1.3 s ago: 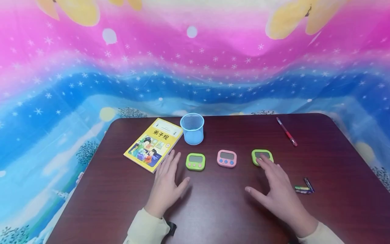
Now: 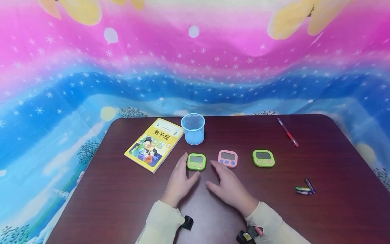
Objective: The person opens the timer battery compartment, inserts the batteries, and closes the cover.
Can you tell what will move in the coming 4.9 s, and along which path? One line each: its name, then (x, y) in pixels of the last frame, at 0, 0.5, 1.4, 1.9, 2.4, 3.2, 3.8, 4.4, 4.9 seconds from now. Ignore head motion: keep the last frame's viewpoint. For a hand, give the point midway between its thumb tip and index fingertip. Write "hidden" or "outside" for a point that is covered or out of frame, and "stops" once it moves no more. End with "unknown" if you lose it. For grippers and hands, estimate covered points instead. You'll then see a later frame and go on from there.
green digital timer: (196, 161) (197, 162) (204, 168) (211, 171) (212, 171) (217, 167) (217, 171) (218, 170) (216, 172)
left hand: (194, 163) (196, 162) (205, 169) (215, 173) (216, 173) (217, 167) (220, 171) stops
right hand: (211, 172) (206, 171) (211, 171) (218, 172) (219, 174) (223, 169) (223, 172) stops

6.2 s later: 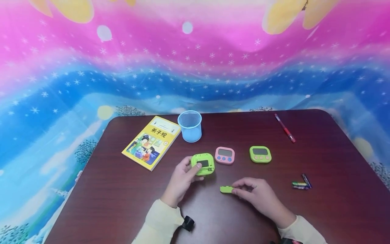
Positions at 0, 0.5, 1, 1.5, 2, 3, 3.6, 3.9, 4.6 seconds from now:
green digital timer: (203, 164) (202, 165) (203, 166) (205, 167) (205, 169) (204, 172) (209, 174) stops
green battery cover: (228, 190) (233, 202) stops
dark AAA battery: (307, 181) (307, 181) (307, 181) (307, 181) (305, 178) (303, 172) (263, 166) (249, 165) (220, 171)
left hand: (203, 162) (202, 165) (203, 165) (205, 166) (206, 167) (205, 172) (210, 171) (211, 173) (213, 171)
right hand: (233, 190) (242, 202) (243, 203) (267, 194) (296, 178) (305, 174) (266, 169) (251, 169) (224, 174)

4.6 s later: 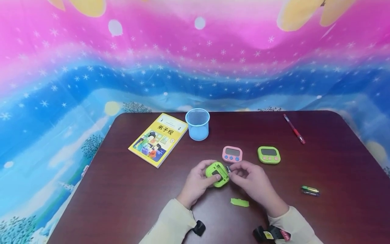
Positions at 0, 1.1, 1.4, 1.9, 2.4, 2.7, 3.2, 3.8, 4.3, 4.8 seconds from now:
dark AAA battery: (229, 170) (222, 177) (222, 177) (222, 177) (222, 175) (225, 170) (225, 172) stops
right hand: (232, 173) (226, 180) (225, 180) (227, 180) (228, 177) (232, 174) (249, 193) (249, 197) (245, 206) (243, 201)

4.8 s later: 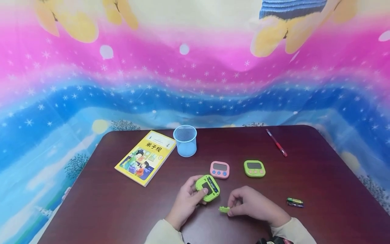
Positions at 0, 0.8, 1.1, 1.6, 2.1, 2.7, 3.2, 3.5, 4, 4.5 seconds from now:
green digital timer: (208, 188) (210, 192) (210, 192) (211, 192) (213, 194) (214, 197) (213, 196) (214, 199) stops
green battery cover: (225, 210) (227, 188) (229, 186) (229, 188) (222, 191) (221, 197) (221, 196) (221, 199) stops
dark AAA battery: (212, 185) (216, 190) (216, 190) (217, 191) (218, 192) hidden hidden hidden hidden hidden
left hand: (209, 184) (212, 187) (212, 187) (213, 188) (216, 189) (217, 192) (216, 191) (217, 194) stops
right hand: (230, 213) (228, 195) (228, 187) (230, 184) (224, 191) (223, 198) (225, 196) (224, 200) stops

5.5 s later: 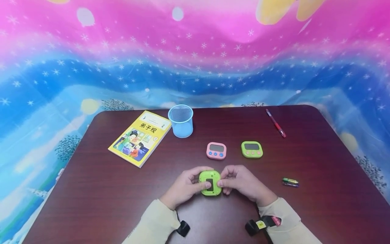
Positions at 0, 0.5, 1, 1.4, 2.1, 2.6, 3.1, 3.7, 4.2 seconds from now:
green digital timer: (210, 183) (211, 178) (212, 179) (207, 173) (177, 153) (175, 151) stops
left hand: (215, 178) (211, 181) (210, 181) (196, 164) (168, 153) (169, 154) (169, 154) (181, 151) (200, 162)
right hand: (220, 184) (218, 177) (215, 180) (209, 176) (181, 155) (178, 152) (179, 151) (190, 152) (217, 147)

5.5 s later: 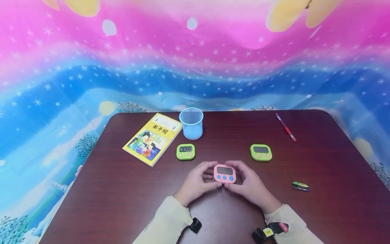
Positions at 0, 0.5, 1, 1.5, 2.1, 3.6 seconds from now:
left hand: (222, 174) (226, 178) (227, 181) (226, 179) (226, 178) (221, 173)

